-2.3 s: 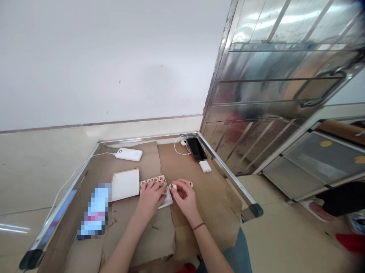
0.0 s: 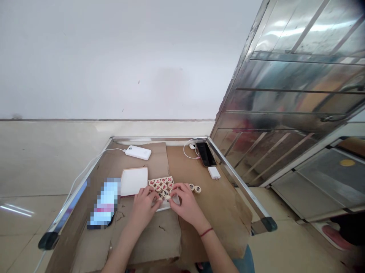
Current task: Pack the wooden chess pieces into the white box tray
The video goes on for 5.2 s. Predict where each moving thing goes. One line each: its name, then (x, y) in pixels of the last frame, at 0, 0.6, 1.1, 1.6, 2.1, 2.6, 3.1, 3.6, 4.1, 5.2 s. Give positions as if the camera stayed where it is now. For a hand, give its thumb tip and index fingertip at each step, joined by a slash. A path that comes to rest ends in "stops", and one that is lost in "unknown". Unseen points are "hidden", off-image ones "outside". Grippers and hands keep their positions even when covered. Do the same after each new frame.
round wooden chess piece, black character: hidden hidden hidden (180, 188) (180, 189) (157, 196) (168, 192) (167, 190) hidden hidden
left hand: (159, 198)/(157, 200) (151, 194)/(152, 194) (153, 199)/(154, 195) (152, 200)/(154, 195) (151, 199)/(153, 195) (153, 204)/(155, 193) (153, 204)/(153, 197) (155, 206)/(157, 204) (152, 203)/(155, 202) (147, 201)/(152, 199)
right hand: (172, 198)/(170, 199) (163, 194)/(159, 196) (171, 196)/(167, 190) (181, 192)/(177, 187) (181, 190)/(175, 188) (154, 202)/(152, 196) (169, 190)/(169, 185) (167, 192)/(167, 187) (183, 192)/(179, 192) (167, 199)/(168, 200)

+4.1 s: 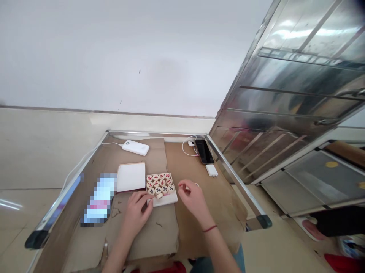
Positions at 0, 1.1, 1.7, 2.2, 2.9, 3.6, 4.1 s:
round wooden chess piece, black character: (184, 185) (184, 185) (184, 185) (184, 185) (184, 185) (183, 186) (162, 197)
right hand: (182, 189)/(178, 189) (166, 196)/(166, 197) (164, 196)/(166, 201) (165, 193)/(161, 198) (156, 205)/(151, 205) (185, 188)/(178, 184) (162, 200)/(161, 195)

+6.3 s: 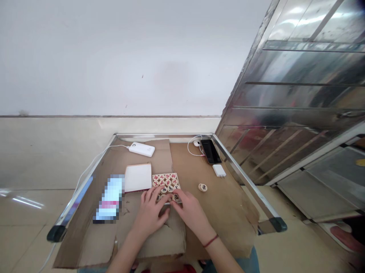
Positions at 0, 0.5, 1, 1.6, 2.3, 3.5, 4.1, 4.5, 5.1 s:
box lid, white inside with printed yellow top: (138, 177) (138, 177) (138, 177) (138, 177) (138, 177) (138, 177) (137, 178) (138, 177) (164, 171)
round wooden chess piece, black character: (175, 198) (171, 197) hidden hidden hidden hidden (171, 190) (171, 190) hidden
round wooden chess piece, black character: (203, 187) (203, 187) (200, 186) (190, 184) (178, 189) (177, 189) (177, 188) (177, 188) hidden
left hand: (165, 206)/(171, 195) (165, 204)/(169, 194) (169, 197)/(173, 193) (172, 193)/(176, 188) (172, 195)/(176, 186) (169, 195)/(174, 187) (148, 193)/(152, 185) (148, 188)/(148, 184) (154, 182)/(154, 179)
right hand: (175, 201)/(172, 195) (173, 202)/(171, 196) (197, 188)/(197, 181) (191, 186)/(190, 182) (180, 192)/(177, 186) (181, 193)/(176, 192) (183, 191)/(180, 190) (186, 190)/(183, 190) (175, 175)/(175, 168)

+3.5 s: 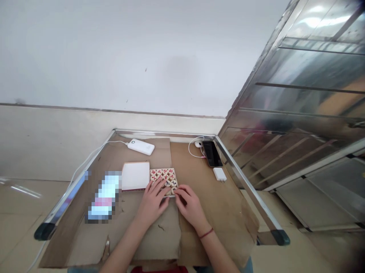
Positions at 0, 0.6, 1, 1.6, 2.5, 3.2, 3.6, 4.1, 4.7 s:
box lid, white inside with printed yellow top: (136, 175) (134, 176) (135, 176) (162, 172) (164, 185) (160, 180) stops
left hand: (166, 197)/(172, 188) (145, 193)/(149, 184) (145, 189)/(146, 183) (152, 182)/(152, 179) (152, 196)/(154, 186) (147, 189)/(149, 181) (145, 190)/(147, 183) (139, 176)/(141, 174) (142, 175)/(143, 175)
right hand: (178, 195)/(173, 194) (181, 194)/(178, 192) (184, 193)/(181, 193) (174, 177)/(174, 169) (174, 192)/(176, 182) (169, 189)/(172, 177) (168, 189)/(170, 177) (180, 176)/(179, 179) (179, 174)/(179, 178)

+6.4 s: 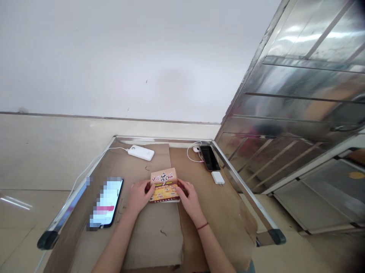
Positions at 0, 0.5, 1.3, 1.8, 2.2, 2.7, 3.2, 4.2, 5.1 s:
box lid, white inside with printed yellow top: (165, 185) (143, 179) (138, 186) stops
left hand: (153, 185)/(152, 185) (131, 184)/(134, 173) (131, 189)/(134, 184) (146, 198)/(146, 196) (144, 197)/(146, 192) (154, 176)/(153, 176) (157, 179)/(156, 175) (159, 177)/(155, 173) (174, 190)/(174, 185)
right hand: (178, 187)/(177, 181) (145, 183)/(142, 176) (180, 193)/(177, 187) (178, 191)/(175, 186) (177, 192)/(174, 186) (177, 191)/(174, 185) (177, 192)/(174, 185) (178, 192)/(175, 186) (181, 191)/(178, 182)

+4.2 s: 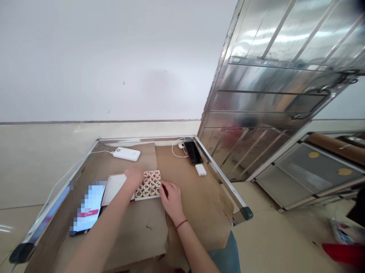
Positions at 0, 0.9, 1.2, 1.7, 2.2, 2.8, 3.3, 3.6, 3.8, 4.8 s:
round wooden chess piece, red character: hidden (158, 183) (165, 172) (163, 171) stops
round wooden chess piece, red character: hidden hidden (145, 189) (148, 186) (168, 170) hidden hidden hidden hidden hidden
left hand: (144, 176)/(141, 173) (156, 186)/(157, 182) (144, 192)/(146, 183) (145, 189)/(150, 179) (143, 187)/(145, 181) (141, 188)/(145, 186) (147, 196)/(147, 197) (142, 197)/(143, 196) (142, 198)/(140, 198) (139, 189)/(142, 189)
right hand: (162, 188)/(159, 183) (164, 187)/(162, 178) (165, 173)/(164, 172) (151, 191)/(148, 184) (169, 168)/(169, 169) (165, 174)/(166, 168) stops

